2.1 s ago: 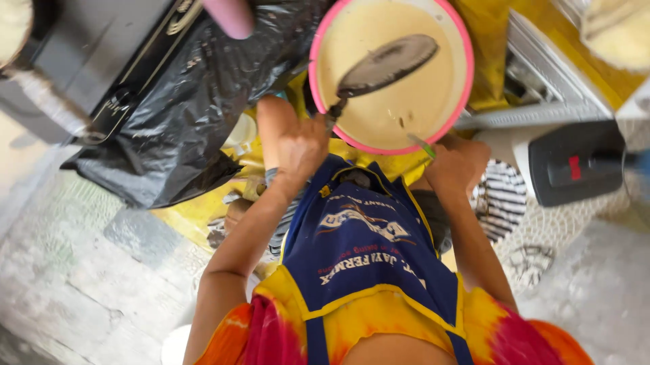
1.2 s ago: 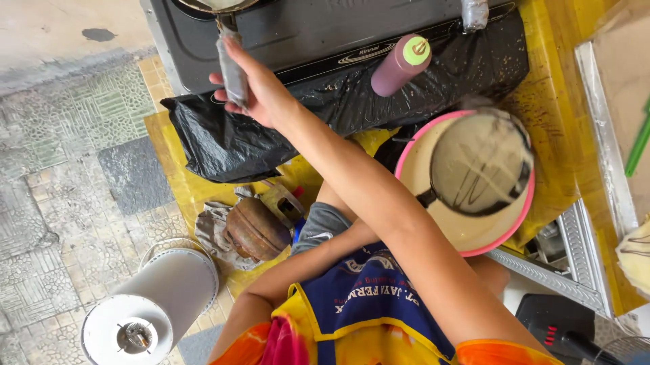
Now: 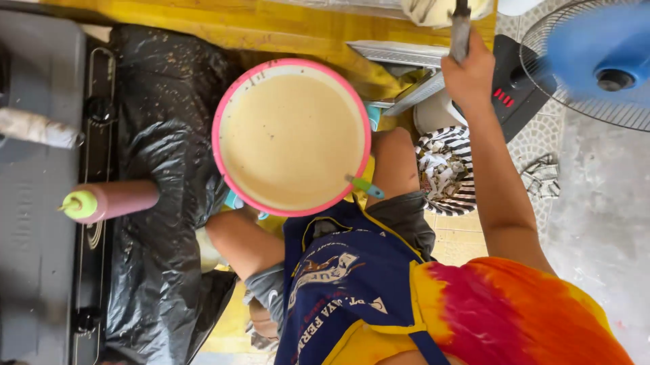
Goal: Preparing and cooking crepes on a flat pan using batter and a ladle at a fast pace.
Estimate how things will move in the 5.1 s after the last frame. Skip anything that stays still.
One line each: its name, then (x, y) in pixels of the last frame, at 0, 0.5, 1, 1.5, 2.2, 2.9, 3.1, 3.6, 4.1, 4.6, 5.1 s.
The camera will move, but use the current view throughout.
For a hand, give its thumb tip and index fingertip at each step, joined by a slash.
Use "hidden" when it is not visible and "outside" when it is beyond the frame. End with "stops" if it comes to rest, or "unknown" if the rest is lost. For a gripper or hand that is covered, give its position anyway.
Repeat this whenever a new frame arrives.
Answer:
frying pan with wrapped handle: (460, 28) (311, 85) (81, 173) outside (289, 199) (209, 216) (90, 312) (82, 342) (234, 215) (257, 184) (246, 188)
ladle with green handle: (366, 187) (366, 187) (366, 187) (366, 187) (366, 187) (366, 187) (366, 187) (360, 183) (355, 179) (380, 135) (317, 161)
squeeze bottle with green cap: (112, 200) (112, 200) (110, 202) (109, 205) (327, 173) (268, 158) (162, 185) (116, 204) stops
right hand: (446, 56)/(462, 32) (478, 20)/outside (268, 175)/(269, 202) (123, 234)/(105, 176) (319, 196)/(326, 152) (251, 159)/(256, 123) (146, 179)/(155, 150) (135, 211)/(121, 168) (363, 186)/(373, 182) (434, 139)/(424, 119) (385, 171)/(367, 152)

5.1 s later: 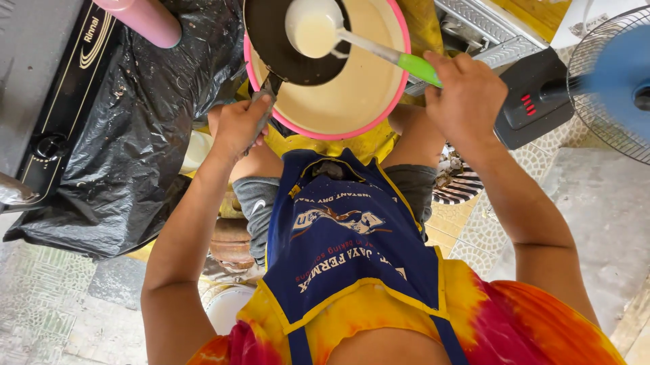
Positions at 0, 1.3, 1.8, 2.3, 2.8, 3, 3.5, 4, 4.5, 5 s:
frying pan with wrapped handle: (295, 43) (330, 74) (351, 53) (369, 56) (373, 59) (363, 59) (330, 57) (327, 39) (316, 38) outside
ladle with green handle: (374, 48) (368, 50) (430, 38) (411, 40) (416, 22) (421, 14) (399, 98) (381, 118) (397, 123) (397, 123)
left hand: (267, 95)/(266, 122) (299, 108)/(296, 127) (313, 141)/(306, 147) (325, 148)/(322, 154) (322, 151)/(323, 161) (316, 147)/(314, 156) (270, 131)/(252, 125) (276, 122)/(258, 112) (304, 112)/(299, 128) outside
right hand: (435, 84)/(431, 52) (429, 99)/(427, 74) (468, 109)/(474, 79) (468, 100)/(467, 74) (471, 90)/(460, 55) (466, 83)/(470, 50) (422, 119)/(420, 113) (388, 129)/(385, 118) outside outside

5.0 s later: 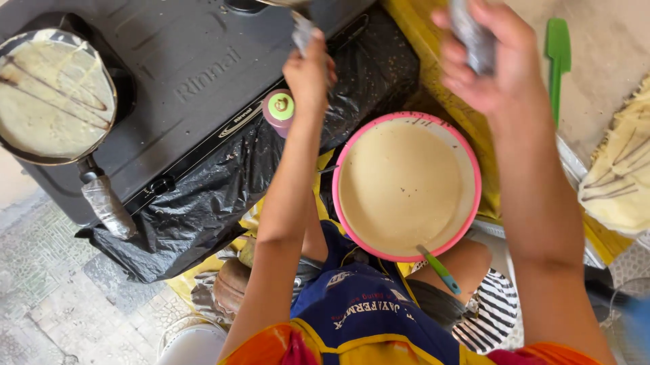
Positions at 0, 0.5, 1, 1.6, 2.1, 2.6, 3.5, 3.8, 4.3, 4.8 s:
frying pan with wrapped handle: (297, 15) (299, 30) (311, 56) stops
frying pan with wrapped handle: (471, 32) (607, 167) (640, 194) (364, 67) (66, 194) (343, 198) (394, 212) (272, 183) (247, 175) (447, 168)
squeeze bottle with green cap: (279, 109) (279, 109) (279, 109) (283, 115) (286, 119) (419, 239) (477, 231) (390, 152) (297, 112) (297, 112)
left hand: (318, 35)/(322, 53) (297, 24)/(295, 28) (392, 171)/(411, 186) (425, 251)/(411, 206) (196, 296)/(184, 290) (317, 272)/(309, 281) (343, 280)/(331, 290) (260, 293)/(265, 294) (247, 302)/(255, 299) (390, 239)/(386, 248)
right hand: (473, 16)/(441, 28) (595, 267)/(570, 238) (609, 245)/outside (424, 206)/(401, 213) (263, 146)/(305, 103) (397, 243)/(413, 209) (453, 227)/(478, 206) (377, 148)/(400, 120) (380, 124)/(399, 101) unknown

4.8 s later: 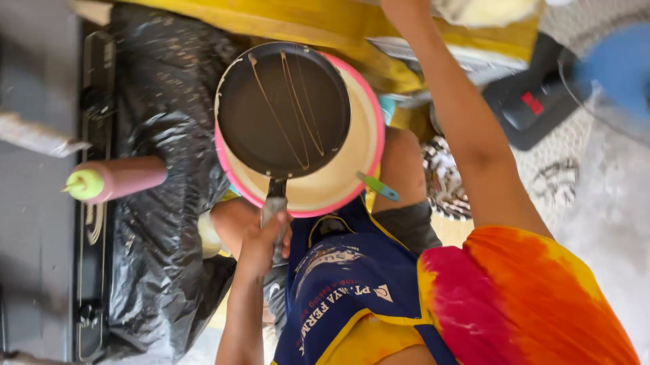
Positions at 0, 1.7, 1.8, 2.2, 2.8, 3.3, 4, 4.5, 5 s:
frying pan with wrapped handle: (283, 111) (200, 145) (205, 148) (243, 176) (254, 155) (239, 158) (263, 130) (317, 156) (320, 151)
ladle with green handle: (378, 186) (378, 186) (378, 186) (360, 167) (371, 140) (309, 155) (295, 177) (334, 141) (350, 127)
left hand: (284, 213)/(291, 219) (250, 246)/(249, 255) (250, 243)/(250, 252) (263, 248)/(257, 267) (254, 228)/(234, 233) (246, 213)/(255, 225) (278, 200)/(293, 201) (304, 225)/(302, 232) (304, 236)/(305, 242)

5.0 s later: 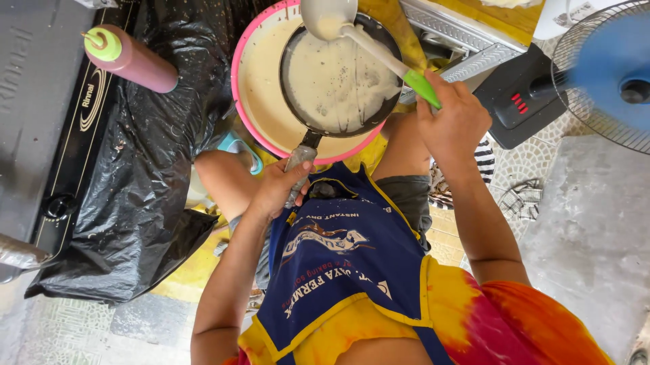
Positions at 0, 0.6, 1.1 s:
frying pan with wrapped handle: (341, 77) (314, 86) (307, 91)
ladle with green handle: (378, 51) (373, 113) (333, 163)
left hand: (310, 161)/(308, 172) (247, 158)/(243, 146) (263, 159)/(260, 150)
right hand: (421, 99)/(429, 74) (397, 123)/(400, 118) (357, 149)/(363, 149)

